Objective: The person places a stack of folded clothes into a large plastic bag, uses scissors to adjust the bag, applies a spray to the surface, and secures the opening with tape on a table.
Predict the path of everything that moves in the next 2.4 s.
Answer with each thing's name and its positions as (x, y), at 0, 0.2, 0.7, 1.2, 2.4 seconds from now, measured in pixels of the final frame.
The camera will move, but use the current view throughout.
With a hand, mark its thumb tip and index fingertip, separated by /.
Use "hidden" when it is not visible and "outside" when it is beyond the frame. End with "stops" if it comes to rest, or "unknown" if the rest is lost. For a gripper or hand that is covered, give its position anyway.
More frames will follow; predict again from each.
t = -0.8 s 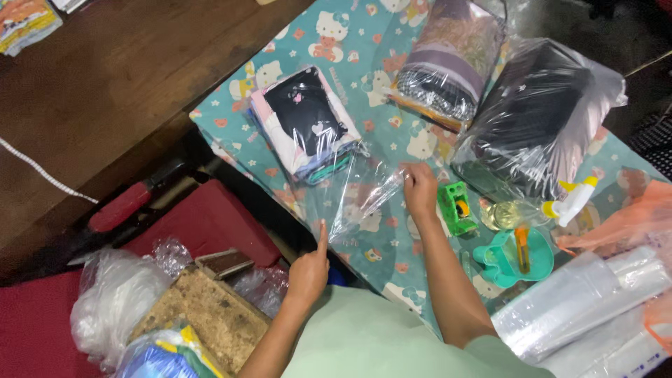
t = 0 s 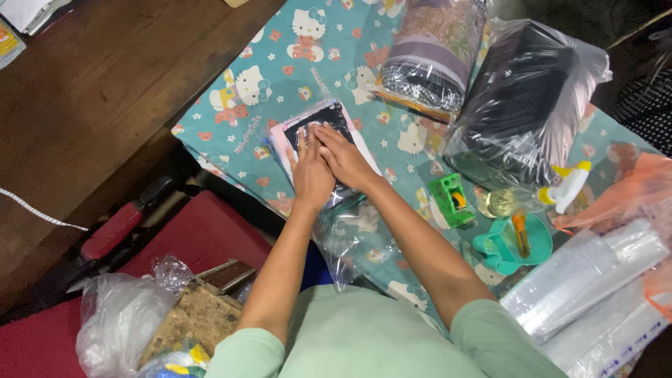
clear plastic bag of folded pink and black clothes: (328, 168) (329, 165) (341, 167) (348, 165) (354, 185)
left hand: (326, 151)/(316, 127) (319, 151)/(310, 126) (318, 184)/(302, 174) (335, 250)/(310, 228) (321, 280)/(329, 265)
right hand: (320, 148)/(313, 126) (328, 140)/(327, 112) (384, 172)/(386, 164) (412, 253)/(414, 258) (448, 262)/(427, 242)

